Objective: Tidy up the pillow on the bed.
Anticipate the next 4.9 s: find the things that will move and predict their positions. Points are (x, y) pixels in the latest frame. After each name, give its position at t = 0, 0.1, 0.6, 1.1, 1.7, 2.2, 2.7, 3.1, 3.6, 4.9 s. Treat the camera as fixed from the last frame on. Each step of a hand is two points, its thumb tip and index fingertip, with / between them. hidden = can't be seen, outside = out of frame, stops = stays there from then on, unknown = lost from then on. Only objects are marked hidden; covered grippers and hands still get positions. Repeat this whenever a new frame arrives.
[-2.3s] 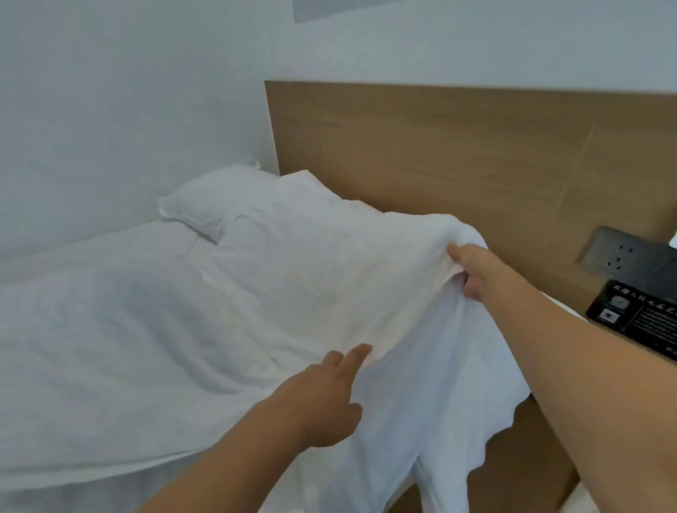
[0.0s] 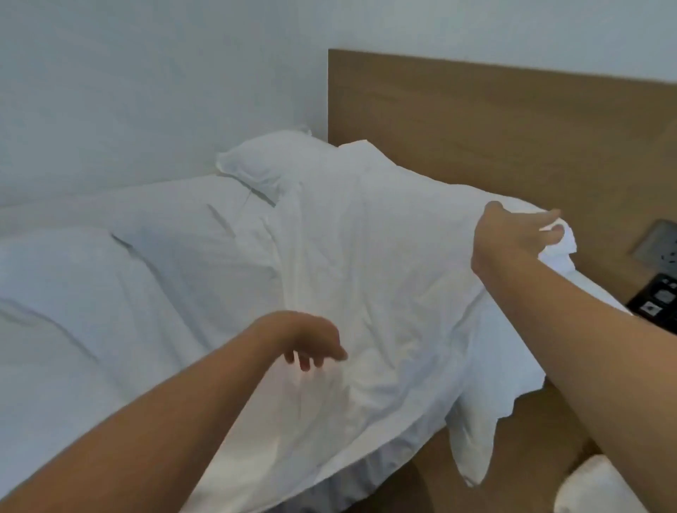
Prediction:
white duvet: (264, 307) (264, 307) (372, 190) (377, 172) (370, 179) (365, 205) (349, 186) (373, 184) (376, 186) (346, 180)
left hand: (341, 357)/(325, 362) (328, 265)/(320, 271) (323, 143)/(318, 158) (350, 114)/(346, 123) (357, 197)/(347, 198) (353, 220)/(340, 213) (275, 115)/(274, 112) (363, 159)/(360, 169) (360, 158)/(359, 156) (338, 187)/(336, 194)
right hand: (494, 209)/(546, 213) (472, 172)/(507, 169) (391, 163)/(418, 171) (375, 161)/(379, 168) (396, 184)/(393, 187) (396, 195)/(395, 193) (394, 198)/(393, 195) (391, 198)/(393, 190) (391, 197)/(393, 194) (324, 144)/(320, 142)

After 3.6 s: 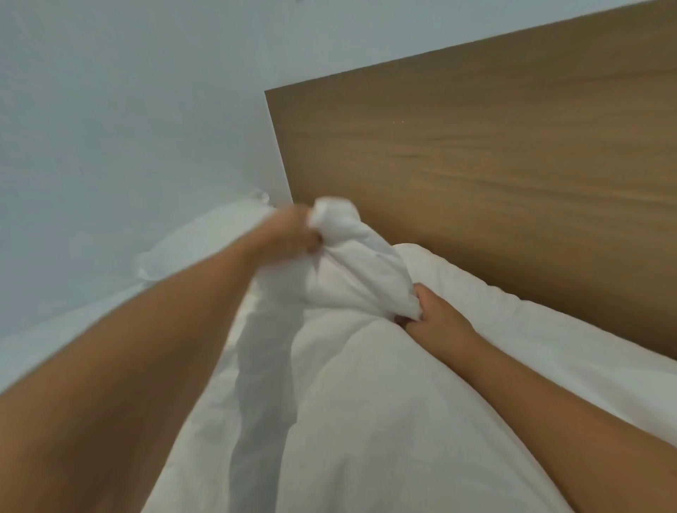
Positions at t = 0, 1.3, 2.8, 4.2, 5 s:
white duvet: (349, 402) (276, 335) (98, 365) outside hidden
left hand: (320, 246)/(318, 243) (289, 311)/(289, 324) (174, 294)/(161, 274) outside unknown
right hand: (394, 311)/(397, 301) (250, 235)/(246, 231) (233, 281)/(237, 252) outside/(214, 510) outside

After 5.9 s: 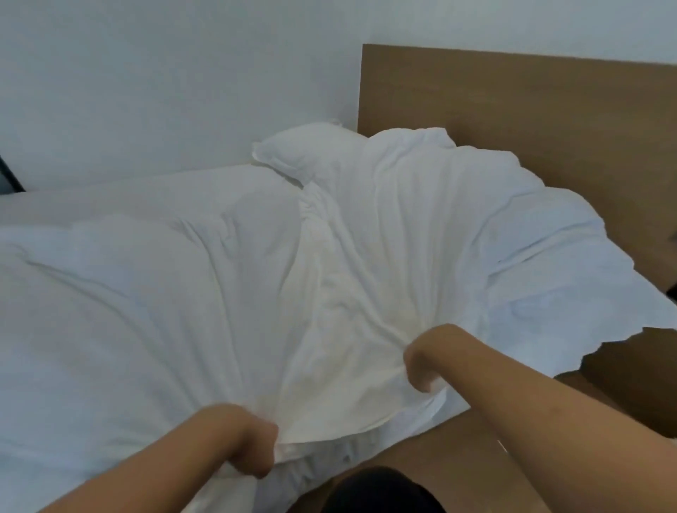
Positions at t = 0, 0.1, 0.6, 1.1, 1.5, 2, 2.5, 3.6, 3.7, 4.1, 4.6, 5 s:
white duvet: (307, 328) (287, 325) (287, 325) (246, 274) (243, 282) (226, 232) (230, 258) (259, 283) (261, 294) (110, 359) (104, 348) (83, 344)
left hand: (262, 464)/(265, 443) (252, 433)/(268, 439) (191, 204)/(206, 207) (218, 239)/(210, 246) (213, 257)/(215, 261) (155, 145)/(156, 142) (194, 231)/(197, 232) (250, 283)/(247, 255) (250, 286)/(241, 262) (50, 423)/(90, 361) (16, 409)/(36, 350) outside
right hand: (432, 377)/(434, 374) (385, 357)/(391, 360) (276, 184)/(278, 180) (265, 224)/(268, 227) (268, 240)/(271, 241) (243, 155)/(250, 154) (254, 218)/(261, 221) (270, 256)/(285, 248) (277, 277)/(293, 265) (222, 397)/(244, 355) (147, 434)/(160, 371) (133, 366)/(141, 353)

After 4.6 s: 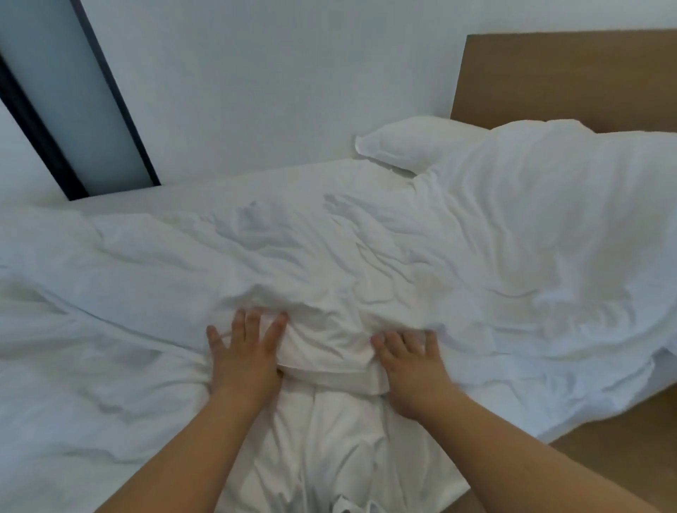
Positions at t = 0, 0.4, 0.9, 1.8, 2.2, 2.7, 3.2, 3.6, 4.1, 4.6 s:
white duvet: (328, 317) (344, 309) (308, 361) (222, 311) (178, 342) (133, 352) (112, 343) (36, 397) (53, 364) outside
left hand: (274, 368)/(280, 316) (250, 290)/(250, 289) (228, 494)/(266, 440) (181, 311)/(177, 293) (126, 345)/(137, 325) (22, 401)/(58, 341) outside outside outside outside
right hand: (394, 397)/(385, 341) (405, 330)/(391, 320) (409, 462)/(400, 420) (222, 333)/(235, 312) (182, 361)/(193, 364) (46, 459)/(105, 388) (48, 448)/(94, 402) outside/(59, 467) outside/(51, 439) outside

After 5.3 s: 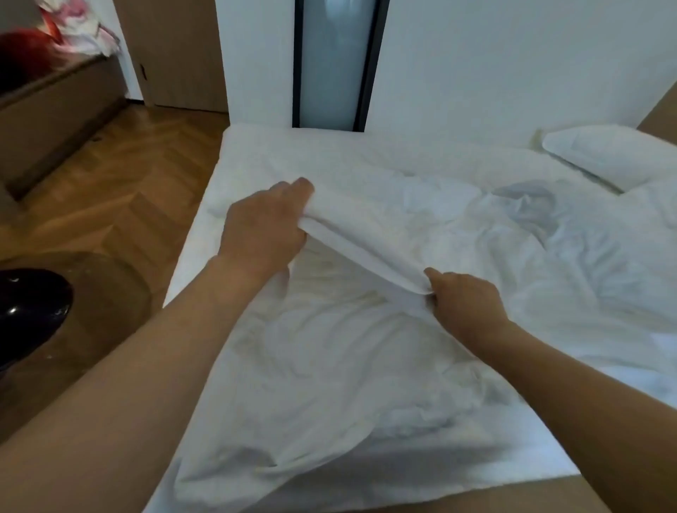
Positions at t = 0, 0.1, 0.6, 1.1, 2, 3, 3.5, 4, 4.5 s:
white duvet: (434, 296) (443, 313) (466, 329) (433, 306) (575, 267) hidden hidden hidden hidden
left hand: (295, 217)/(304, 190) (350, 262)/(364, 240) (269, 299)/(219, 275) (292, 307)/(267, 285) (415, 128)/(404, 179) unknown
right hand: (434, 290)/(430, 281) (481, 288)/(475, 278) (388, 428)/(364, 355) (386, 393)/(379, 359) (654, 191)/(643, 189) unknown

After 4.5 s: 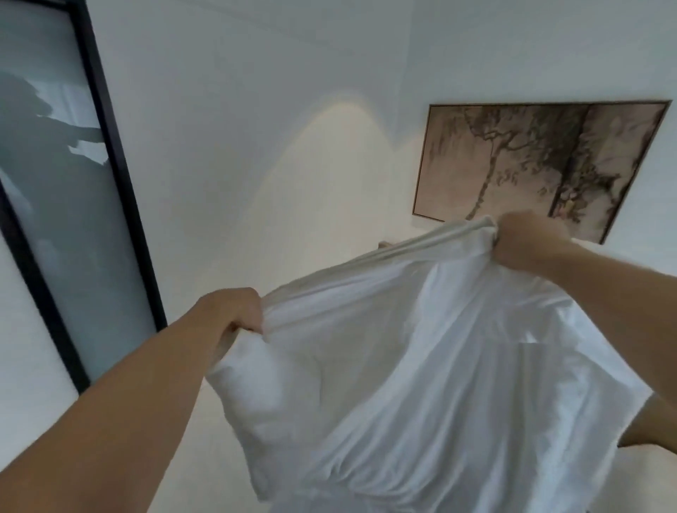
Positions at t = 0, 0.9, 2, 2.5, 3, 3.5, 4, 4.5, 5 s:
white duvet: (434, 391) (392, 391) (413, 375) (309, 443) (417, 414) (492, 362) (509, 318) (475, 359) (479, 369)
left hand: (263, 336)/(255, 322) (185, 250)/(192, 248) (302, 244)/(304, 239) (168, 262)/(167, 259) (347, 286)/(342, 280) (435, 257)/(429, 253) (474, 257)/(471, 252) (535, 399)/(512, 379) (535, 402)/(534, 403)
right hand: (503, 237)/(504, 236) (494, 259)/(495, 259) (445, 333)/(444, 327) (361, 376)/(348, 390) (500, 383)/(485, 384) (554, 332)/(542, 334) (550, 305)/(546, 304) (537, 372)/(563, 373) (558, 380)/(571, 370)

